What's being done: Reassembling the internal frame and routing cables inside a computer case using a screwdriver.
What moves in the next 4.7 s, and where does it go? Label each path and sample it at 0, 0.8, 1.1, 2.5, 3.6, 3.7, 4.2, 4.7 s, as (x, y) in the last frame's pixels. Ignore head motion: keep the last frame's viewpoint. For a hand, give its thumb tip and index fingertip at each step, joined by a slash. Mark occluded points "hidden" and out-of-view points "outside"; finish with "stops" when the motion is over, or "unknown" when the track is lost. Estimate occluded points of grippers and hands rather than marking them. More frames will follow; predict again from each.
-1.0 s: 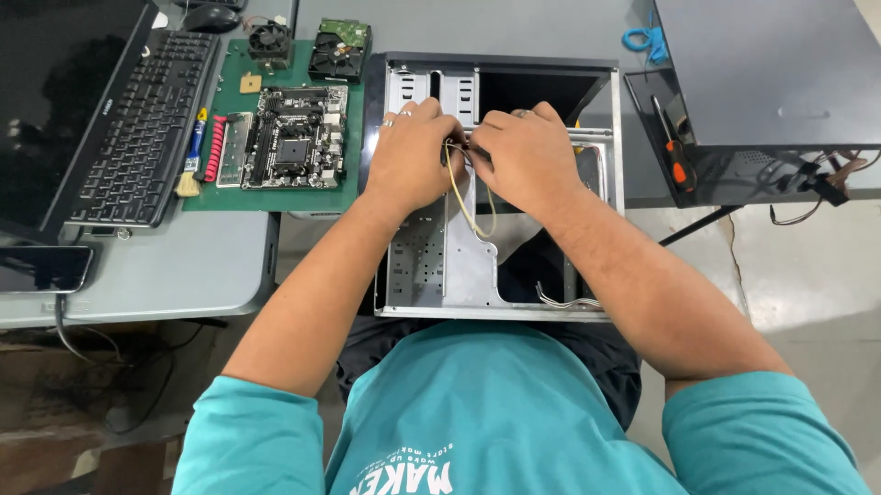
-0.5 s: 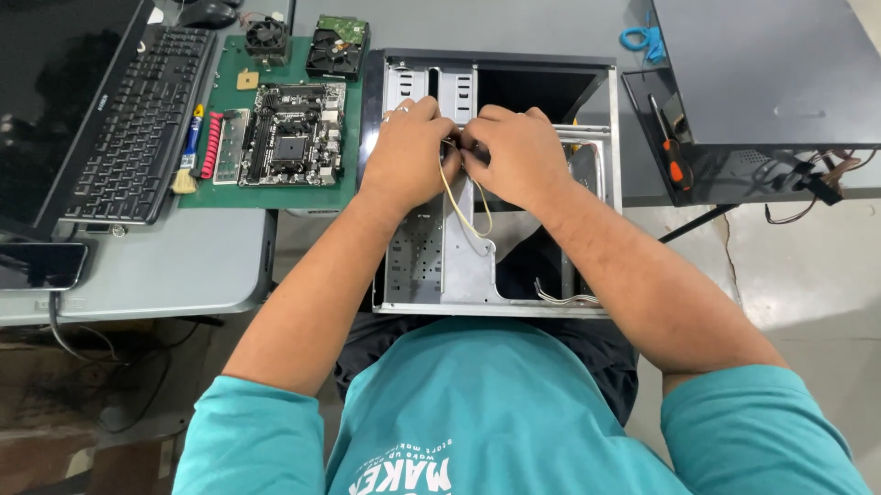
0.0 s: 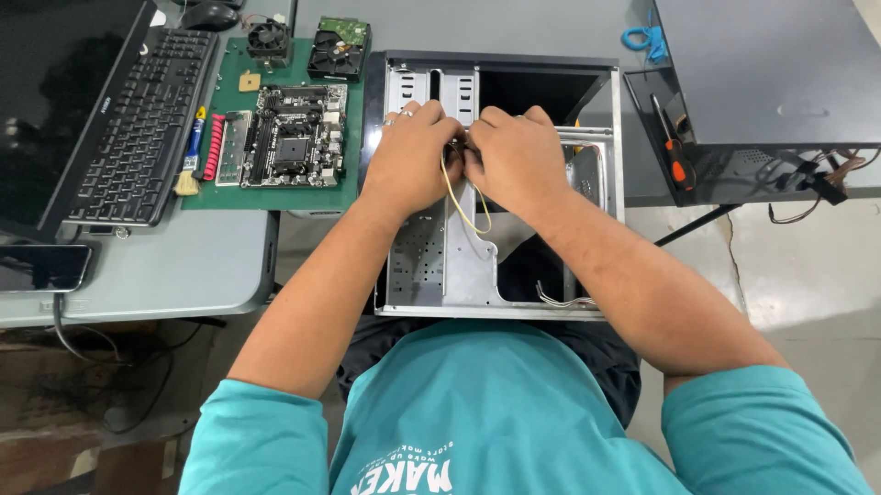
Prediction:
thin yellow cable with black connector: (474, 226) (492, 222) (499, 272) (484, 269) (489, 273) (486, 273) (482, 264) (473, 273)
left hand: (454, 158)/(456, 143) (445, 149)/(453, 127) (445, 146)/(457, 128) (472, 157)/(469, 146) (475, 298)/(483, 220) (470, 256)/(476, 193) (448, 177)/(462, 130) (477, 206)/(474, 146)
right hand: (471, 152)/(479, 150) (532, 300)/(538, 300) (560, 413)/(570, 413) (547, 394)/(547, 400) (557, 372)/(568, 379) (549, 372)/(563, 379) (518, 364)/(533, 371) (497, 237)/(499, 245)

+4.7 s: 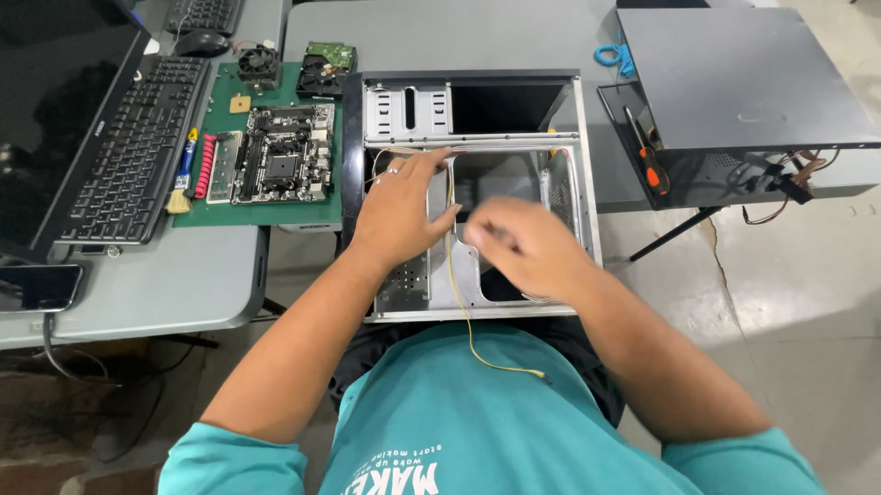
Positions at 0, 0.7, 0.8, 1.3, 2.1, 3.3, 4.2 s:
left hand: (454, 210)/(450, 154) (384, 169)/(385, 161) (387, 165)/(389, 161) (413, 164)/(418, 162) (426, 174)/(433, 168) (428, 182)/(434, 178) (430, 178)/(439, 168)
right hand: (471, 236)/(474, 245) (456, 187)/(445, 182) (456, 190)/(446, 185) (457, 223)/(451, 203) (453, 254)/(446, 225) (453, 266)/(440, 229) (447, 272)/(445, 239)

